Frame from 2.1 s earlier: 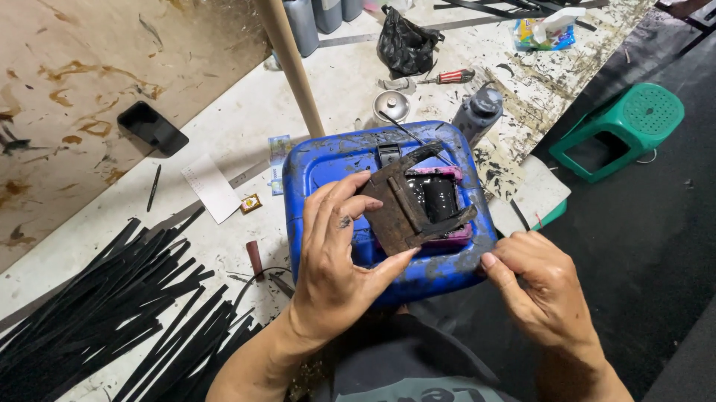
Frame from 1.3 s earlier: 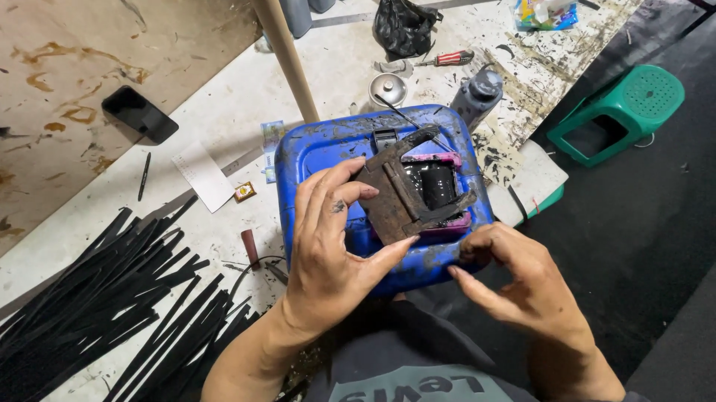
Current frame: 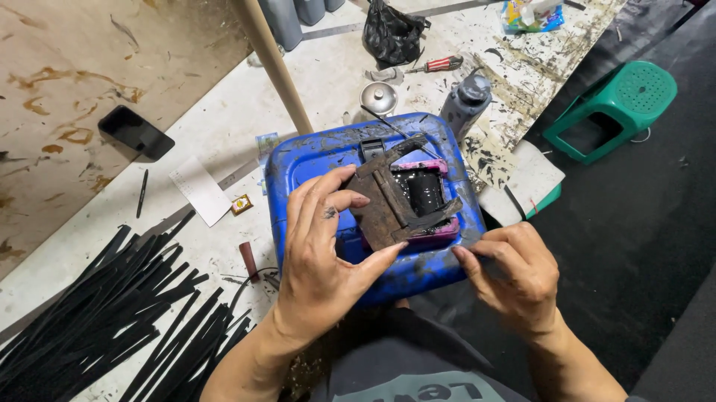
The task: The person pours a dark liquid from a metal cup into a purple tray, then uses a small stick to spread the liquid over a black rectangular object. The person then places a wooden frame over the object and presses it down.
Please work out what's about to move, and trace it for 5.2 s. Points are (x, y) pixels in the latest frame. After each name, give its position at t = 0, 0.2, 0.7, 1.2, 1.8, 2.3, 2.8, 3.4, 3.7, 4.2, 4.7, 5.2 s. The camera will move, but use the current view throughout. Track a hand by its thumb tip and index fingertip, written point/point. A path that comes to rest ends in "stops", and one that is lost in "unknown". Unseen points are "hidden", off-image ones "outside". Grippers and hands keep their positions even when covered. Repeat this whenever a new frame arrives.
dark U-shaped wooden frame: (390, 199) (392, 198) (383, 195) (376, 192) (396, 195) (393, 193) (389, 191) (387, 193) (385, 193) (386, 188) (393, 194) (395, 208)
thin ink-stained stick: (397, 132) (397, 132) (395, 129) (432, 139) (437, 246) (440, 236) (448, 227) (465, 225) (450, 207) (467, 187) (448, 129) (384, 127)
left hand: (404, 239)/(361, 204) (407, 240)/(363, 203) (399, 236)/(351, 202) (394, 235)/(343, 198) (415, 239)/(362, 200) (413, 237)/(361, 201) (407, 236)/(356, 197) (405, 237)/(354, 200) (404, 241)/(352, 200) (401, 235)/(353, 196) (403, 242)/(361, 197) (394, 257)/(368, 207)
right hand: (458, 248)/(473, 250) (450, 259)/(469, 266) (411, 141)/(422, 128) (470, 162)/(473, 155) (459, 262)/(463, 254) (466, 248)/(466, 239) (480, 232)/(476, 224) (509, 228)/(504, 222) (479, 212)/(484, 202) (520, 187)/(514, 180) (481, 149)/(486, 137) (410, 142)/(413, 136)

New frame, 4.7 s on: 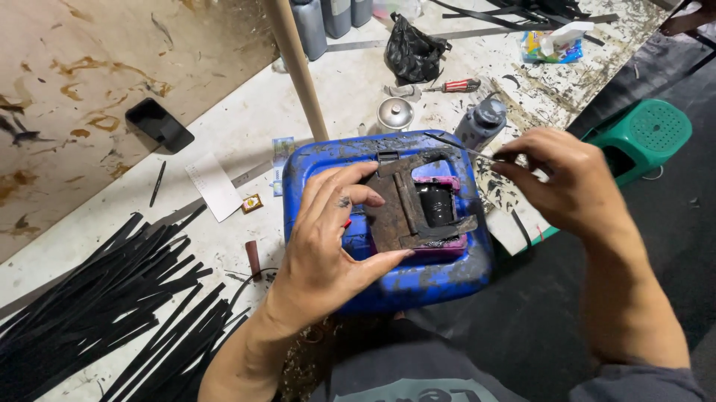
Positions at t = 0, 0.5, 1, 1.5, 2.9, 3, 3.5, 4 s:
thin ink-stained stick: (464, 148) (402, 141) (413, 145) stops
left hand: (413, 251)/(377, 205) (403, 266)/(382, 215) (412, 258)/(392, 202) (411, 253)/(390, 198) (411, 264)/(396, 181) (407, 264)/(390, 178) (404, 263)/(378, 193) (405, 260)/(379, 202)
right hand: (494, 170)/(499, 159) (425, 157)/(428, 152) (472, 266)/(462, 168) (466, 249)/(464, 160) (468, 253)/(459, 164) stops

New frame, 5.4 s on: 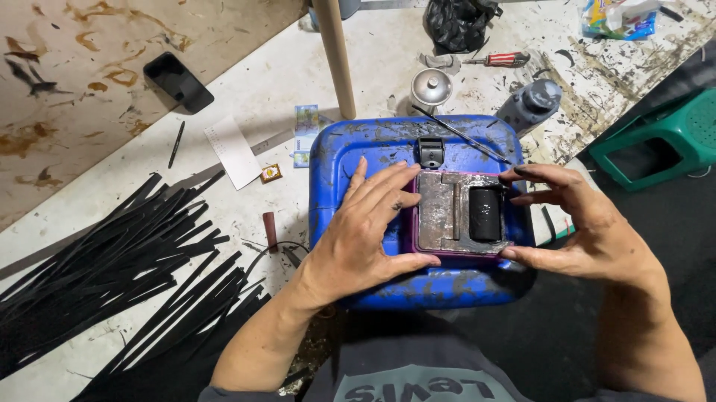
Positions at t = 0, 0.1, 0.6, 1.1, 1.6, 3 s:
left hand: (440, 265)/(419, 198) (439, 265)/(418, 204) (439, 264)/(417, 207) (434, 247)/(417, 208) (437, 256)/(419, 209) (436, 259)/(417, 211)

